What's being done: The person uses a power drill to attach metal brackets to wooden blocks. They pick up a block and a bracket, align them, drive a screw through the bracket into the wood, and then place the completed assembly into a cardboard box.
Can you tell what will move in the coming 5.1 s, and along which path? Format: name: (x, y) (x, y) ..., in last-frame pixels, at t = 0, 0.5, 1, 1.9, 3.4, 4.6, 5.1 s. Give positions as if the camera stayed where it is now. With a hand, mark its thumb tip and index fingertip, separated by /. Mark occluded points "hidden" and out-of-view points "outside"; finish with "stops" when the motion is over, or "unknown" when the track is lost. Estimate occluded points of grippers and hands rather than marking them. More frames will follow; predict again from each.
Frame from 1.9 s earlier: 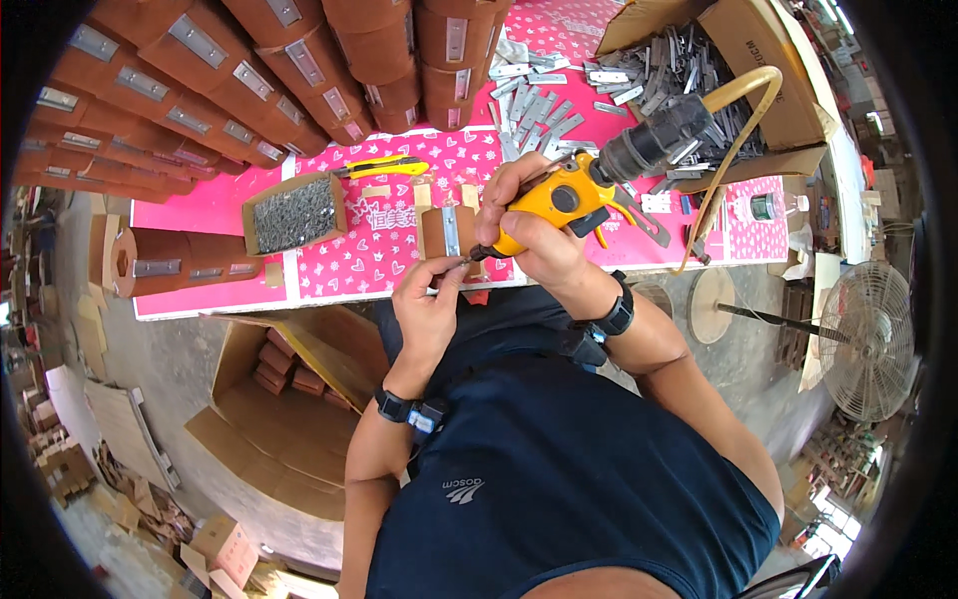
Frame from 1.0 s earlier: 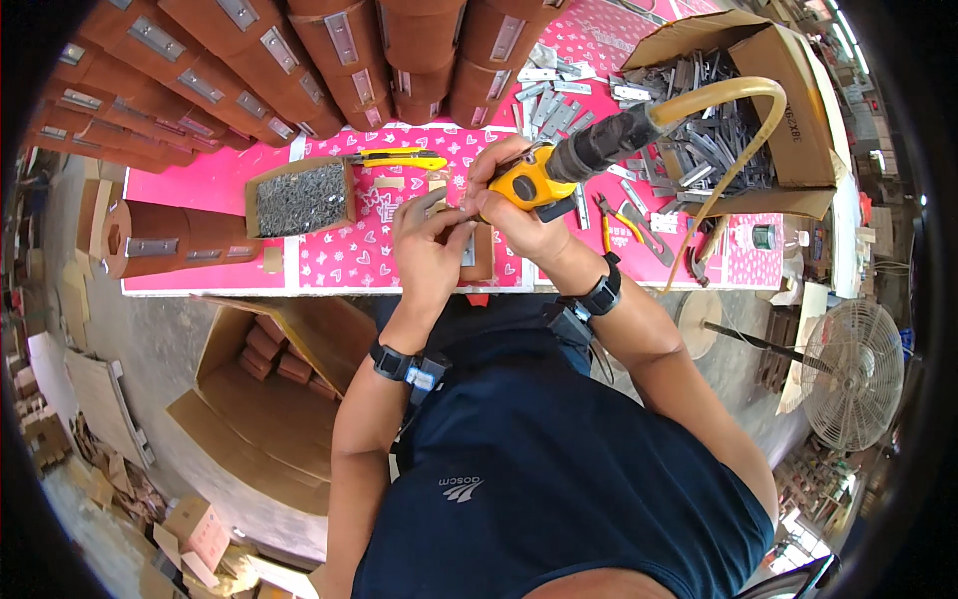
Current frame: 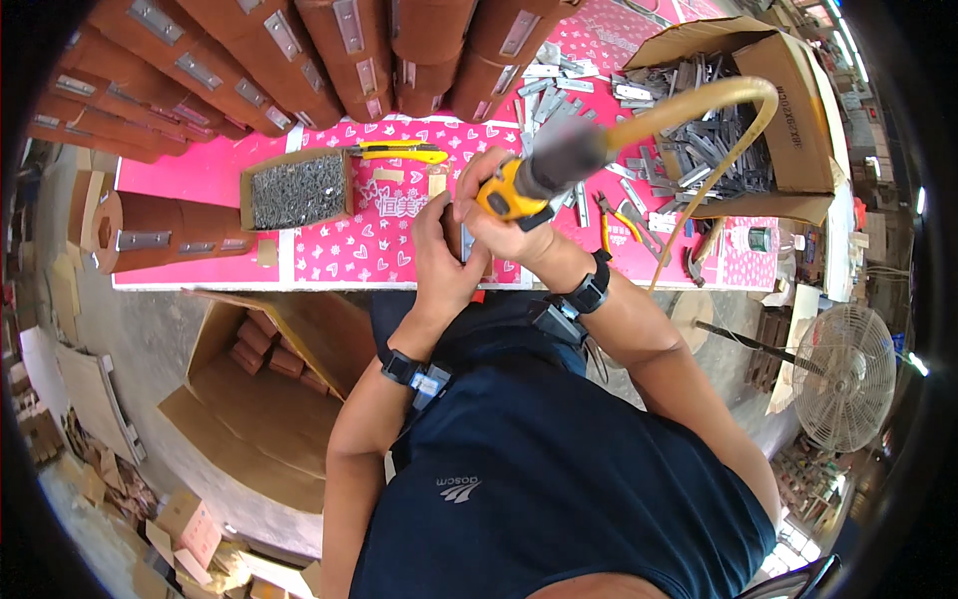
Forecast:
yellow pneumatic drill: (519, 186) (613, 240) (615, 264) (584, 272) (595, 262) stops
left hand: (483, 237)/(446, 193) (483, 272)/(490, 203) (450, 271)/(438, 190) (518, 190)/(514, 167) (449, 219)/(446, 189) (320, 178)/(309, 162) (305, 186)/(295, 182)
right hand: (465, 203)/(470, 188) (567, 238)/(582, 219) (577, 252)/(594, 240) (551, 267)/(570, 246) (563, 250)/(580, 237) stops

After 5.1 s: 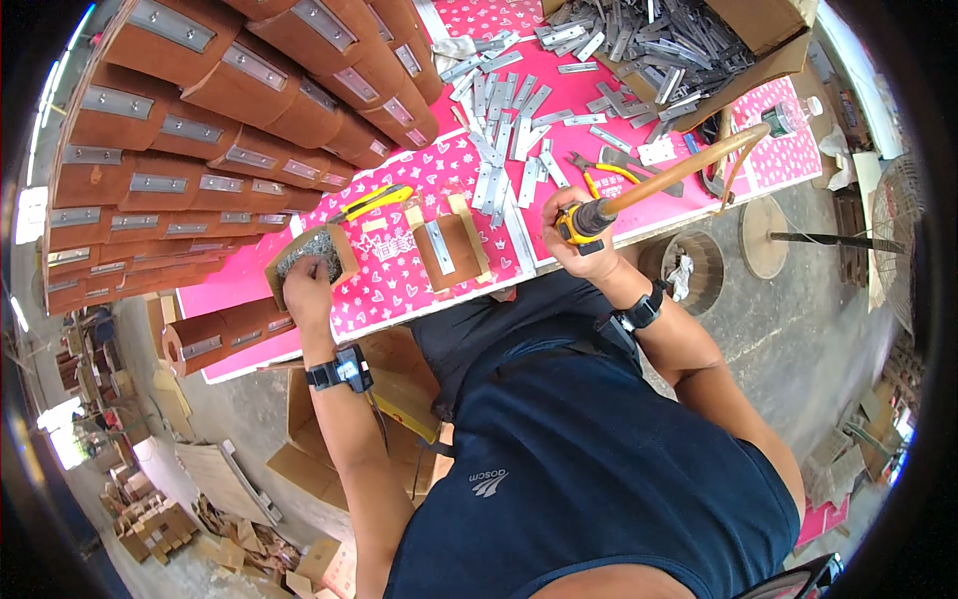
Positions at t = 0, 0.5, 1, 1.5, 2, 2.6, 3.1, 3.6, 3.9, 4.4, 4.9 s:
yellow pneumatic drill: (581, 223) (583, 190) (525, 187) (511, 204) (452, 201) (454, 220) (448, 224) (558, 204) (553, 207) (552, 213) (557, 179)
brown wooden block: (446, 250) (446, 250) (446, 250) (446, 250) (462, 260) (446, 266) (450, 270) (443, 251) stops
metal bracket: (440, 247) (440, 247) (440, 247) (440, 247) (443, 255) (447, 264) (451, 267) (439, 247) stops
small screw: hidden (417, 271) (463, 276) (467, 277) hidden hidden hidden hidden hidden hidden hidden
left hand: (323, 258)/(316, 256) (412, 273)/(414, 261) (460, 281)/(459, 272) (464, 283)/(463, 271) (451, 256)/(446, 246) (474, 270)/(429, 239) (479, 272)/(429, 239) (326, 256)/(315, 252) (337, 263)/(329, 260) (316, 257)/(311, 258) (429, 267)/(429, 247)
right hand: (544, 228)/(550, 210) (532, 208)/(533, 189) (475, 222)/(468, 198) (458, 242)/(454, 217) (417, 239)/(407, 217) (416, 253)/(408, 232) (418, 262)/(412, 244) (519, 226)/(519, 205) (522, 227)/(519, 209) (518, 233)/(517, 219) (514, 201)/(514, 185)

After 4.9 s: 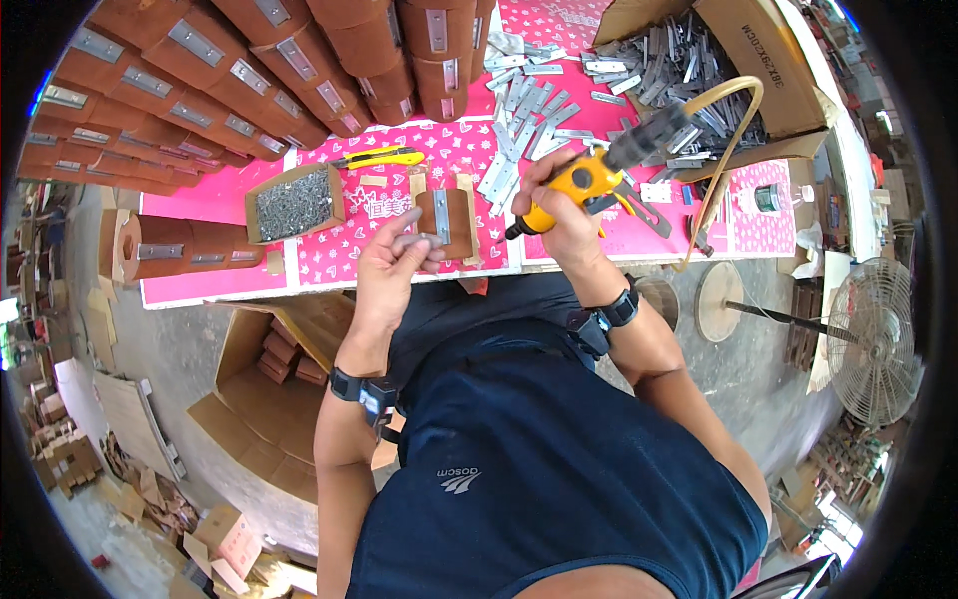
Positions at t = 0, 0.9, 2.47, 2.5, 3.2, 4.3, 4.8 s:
yellow pneumatic drill: (582, 180) (547, 162) (476, 135) (477, 135) (476, 134) (508, 136) (514, 132)
small screw: (424, 240) (453, 243) (442, 202) (442, 202) hidden hidden hidden
left hand: (423, 234)/(426, 215) (447, 247)/(447, 239) (445, 209)/(437, 196) (446, 208)/(437, 196) (469, 227)/(425, 183) (456, 218)/(434, 193) (456, 219)/(428, 192)
right hand: (537, 188)/(540, 173) (492, 184)/(490, 162) (427, 164)/(426, 140) (427, 164)/(426, 140) (428, 164)/(425, 143) (456, 151)/(459, 130) (465, 146)/(470, 124)

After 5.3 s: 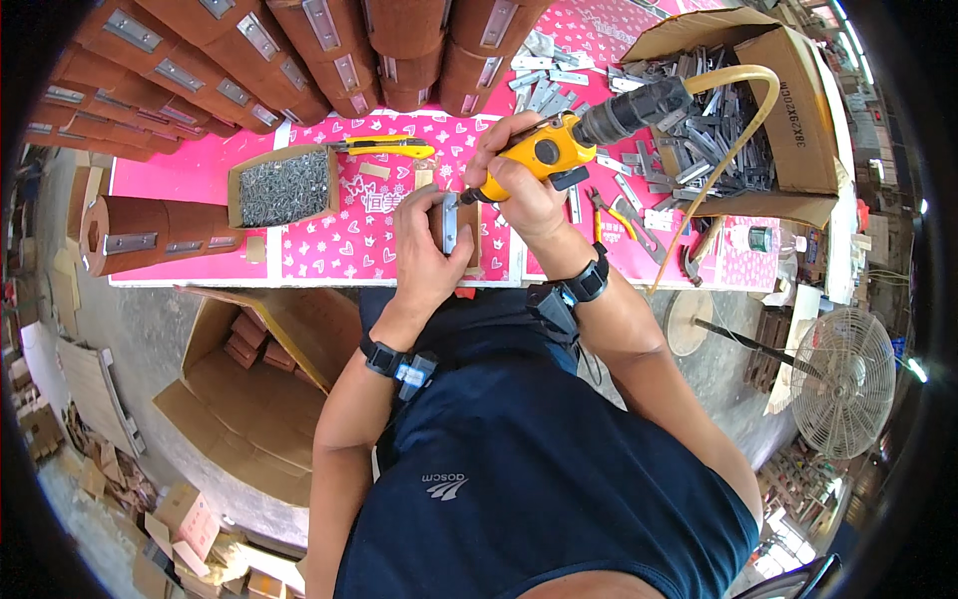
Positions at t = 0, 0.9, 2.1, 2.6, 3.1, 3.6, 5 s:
yellow pneumatic drill: (548, 148) (536, 130) (597, 242) (571, 249) (578, 234) stops
left hand: (462, 224)/(439, 188) (464, 224)/(438, 189) (458, 206)/(447, 184) (438, 187)/(415, 171) (442, 263)/(440, 179) (429, 273)/(416, 184) (440, 171)/(432, 140)
right hand: (492, 158)/(497, 135) (479, 146)/(482, 137) (552, 234)/(567, 216) (536, 242)/(547, 228) (541, 234)/(552, 219) stops

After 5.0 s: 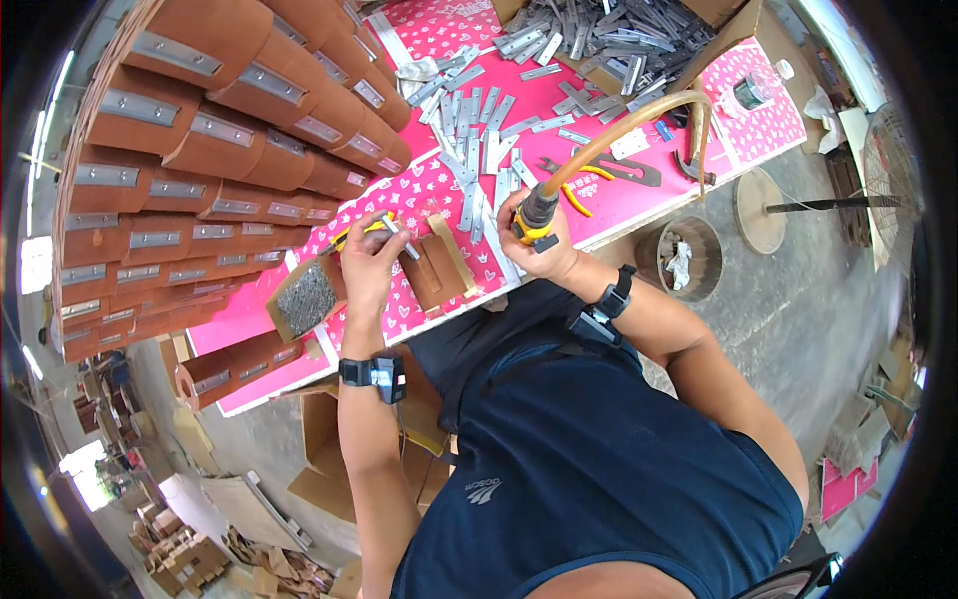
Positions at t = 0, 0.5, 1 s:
metal bracket: (400, 238) (409, 242) (421, 255)
left hand: (403, 228)/(385, 208) (416, 229)/(405, 208) (430, 243)/(427, 220)

